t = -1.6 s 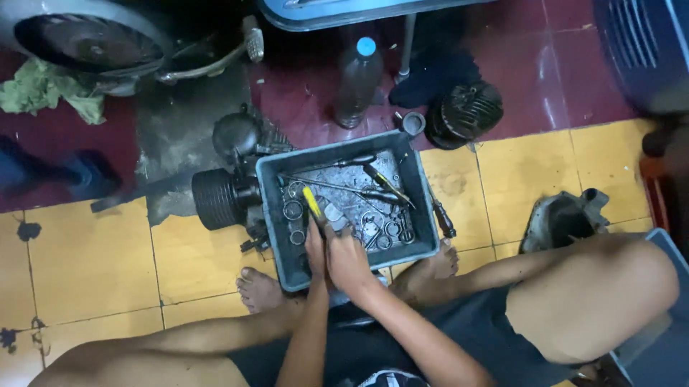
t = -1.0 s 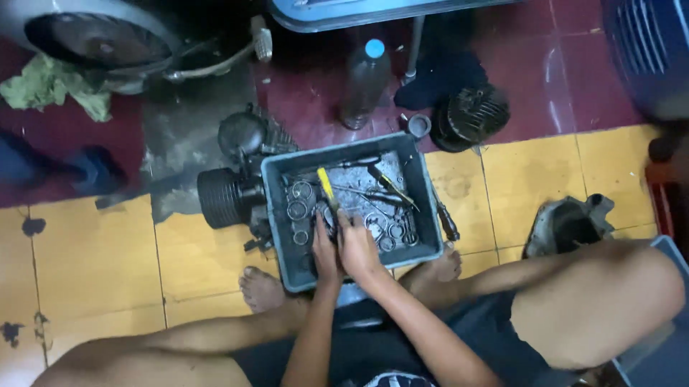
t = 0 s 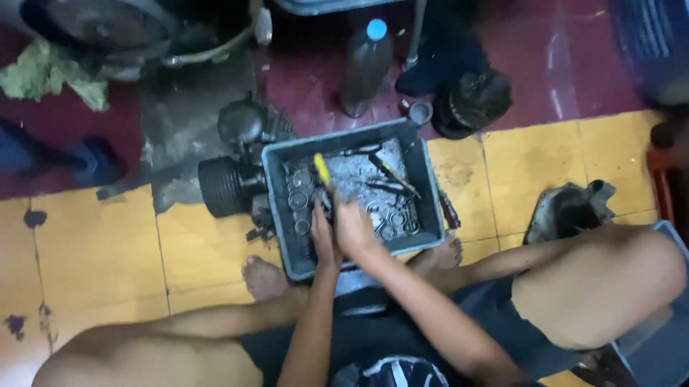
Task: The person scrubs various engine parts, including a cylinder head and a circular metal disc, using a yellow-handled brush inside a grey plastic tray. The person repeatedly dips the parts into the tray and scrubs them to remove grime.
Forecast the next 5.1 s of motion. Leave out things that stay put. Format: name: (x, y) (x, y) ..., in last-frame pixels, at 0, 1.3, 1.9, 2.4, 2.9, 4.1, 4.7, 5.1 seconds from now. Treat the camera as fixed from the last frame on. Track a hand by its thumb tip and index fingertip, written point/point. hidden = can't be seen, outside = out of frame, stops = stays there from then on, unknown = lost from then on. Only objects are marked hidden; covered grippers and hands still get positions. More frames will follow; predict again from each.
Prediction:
yellow-tipped wire brush: (327, 184) (324, 181) (321, 191) (321, 186) (317, 194) (320, 193) (317, 196) (346, 168)
left hand: (329, 216)/(319, 196) (332, 214)/(314, 199) (331, 215)/(311, 198) (332, 215)/(312, 200) (333, 216)/(317, 202) (330, 208)/(308, 195) (333, 215)/(312, 201) (346, 215)/(306, 195)
right hand: (341, 219)/(339, 210) (338, 215)/(332, 194) (336, 228)/(330, 205) (339, 219)/(332, 199) (330, 209)/(324, 189) (338, 229)/(329, 203) (339, 237)/(328, 210) (351, 190)/(351, 177)

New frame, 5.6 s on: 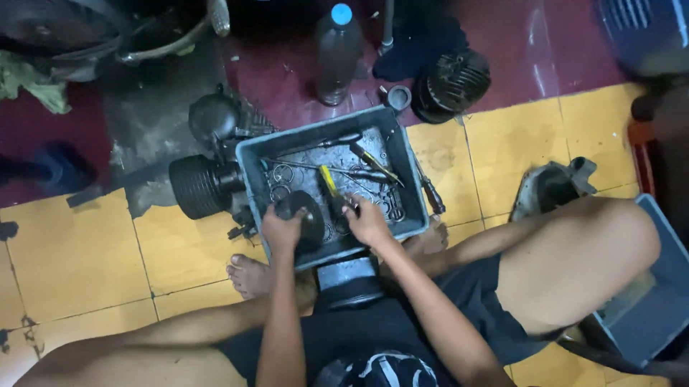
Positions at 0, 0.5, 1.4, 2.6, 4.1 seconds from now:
yellow-tipped wire brush: (335, 192) (354, 190) (314, 205) (339, 185) (322, 210)
round finned metal cylinder head: (300, 218) (324, 195) stops
left hand: (302, 212)/(279, 207) (316, 192)/(299, 191) (298, 205)/(290, 202) (298, 197)/(296, 194) (294, 197)/(294, 194)
right hand: (343, 207)/(350, 196) (365, 211)/(363, 192) (333, 230)/(323, 212) (348, 211)/(348, 210) (330, 234)/(335, 238)

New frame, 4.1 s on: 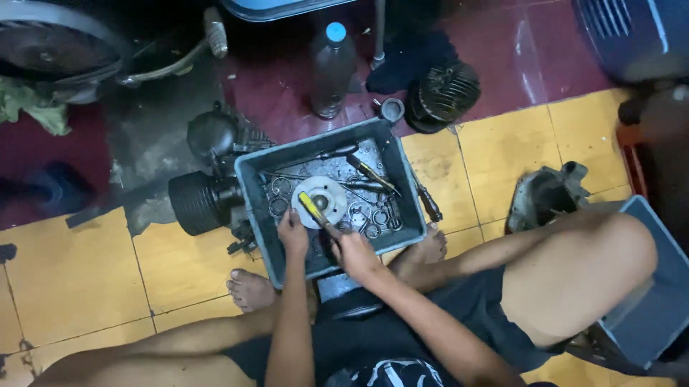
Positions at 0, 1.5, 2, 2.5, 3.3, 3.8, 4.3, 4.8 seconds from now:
yellow-tipped wire brush: (321, 218) (337, 199) (336, 214) (336, 198) (335, 212) (340, 210) (335, 194) (339, 210)
left hand: (292, 207)/(292, 204) (308, 200)/(293, 199) (310, 203)/(295, 200) (310, 200)/(299, 197) (309, 202)/(295, 199) stops
right hand: (330, 242)/(335, 246) (348, 223)/(345, 211) (359, 244)/(344, 223) (354, 229)/(345, 208) (355, 242)/(345, 226) (359, 242)/(347, 220) (353, 226)/(345, 204) (357, 243)/(347, 218)

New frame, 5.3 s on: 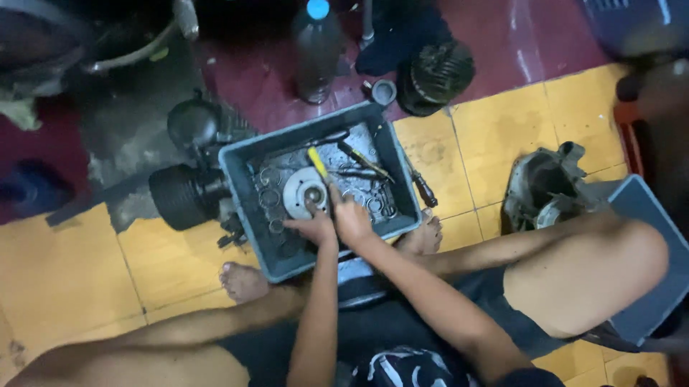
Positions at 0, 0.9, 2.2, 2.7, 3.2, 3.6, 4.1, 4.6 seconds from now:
yellow-tipped wire brush: (325, 176) (339, 201) (324, 210) (324, 207) (325, 206) (338, 186) (331, 191) (337, 195)
left hand: (310, 202)/(283, 220) (307, 198)/(287, 182) (306, 202)/(282, 193) (308, 203)/(283, 195) (314, 208)/(284, 198) (308, 198)/(293, 191) (287, 205)/(287, 202) (299, 197)/(294, 196)
right hand: (338, 214)/(332, 185) (347, 230)/(348, 218) (344, 241)/(334, 230) (334, 232)/(333, 220) (339, 230)/(333, 221) (351, 208)/(346, 200) (342, 212)/(336, 203) (342, 219)/(339, 212)

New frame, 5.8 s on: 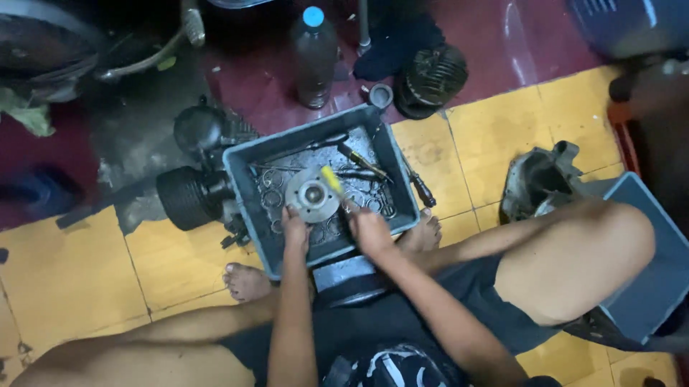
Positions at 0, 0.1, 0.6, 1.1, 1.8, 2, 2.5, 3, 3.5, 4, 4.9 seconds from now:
yellow-tipped wire brush: (341, 195) (346, 198) (338, 207) (337, 201) (324, 173) (330, 211) (334, 192) (324, 188) (325, 173) (320, 176) (331, 183)
left hand: (293, 203)/(287, 203) (290, 194)/(286, 194) (301, 197)/(285, 193) (302, 194)/(282, 187) (304, 193)/(288, 187) (300, 194)/(285, 185) (300, 190)/(282, 183) (301, 193)/(281, 187) (305, 197)/(281, 195) (304, 192)/(280, 189) (307, 198)/(280, 198)
right hand: (350, 219)/(353, 223) (353, 221)/(356, 222) (360, 238)/(360, 242) (352, 234)/(345, 211) (340, 204)/(333, 185) (353, 241)/(350, 244) (355, 224)/(356, 228) (344, 215)/(333, 197) (346, 204)/(346, 198) (341, 203)/(344, 204) (355, 211)/(353, 213)

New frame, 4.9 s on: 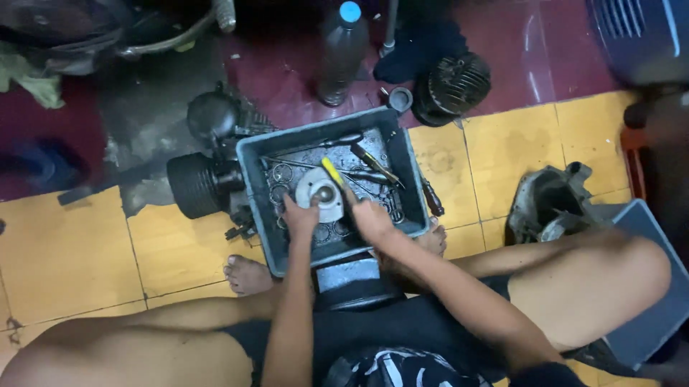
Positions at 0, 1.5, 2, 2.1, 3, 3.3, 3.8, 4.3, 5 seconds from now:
yellow-tipped wire brush: (341, 184) (341, 184) (356, 178) (344, 193) (336, 217) (336, 211) (341, 210) (350, 189) (340, 203)
left hand: (315, 197)/(287, 194) (323, 200)/(305, 188) (318, 204)/(301, 193) (317, 204)/(301, 192) (311, 203)/(296, 193) (321, 208)/(298, 205) (321, 204)/(295, 207) (333, 205)/(306, 205) (327, 205)/(305, 205)
right hand: (362, 214)/(361, 216) (356, 210)/(352, 210) (365, 204)/(364, 203) (361, 221)/(360, 222) (359, 238)/(360, 243) (363, 235)/(361, 240) (356, 236)/(362, 240) (365, 222)/(371, 223) (352, 224)/(352, 225)

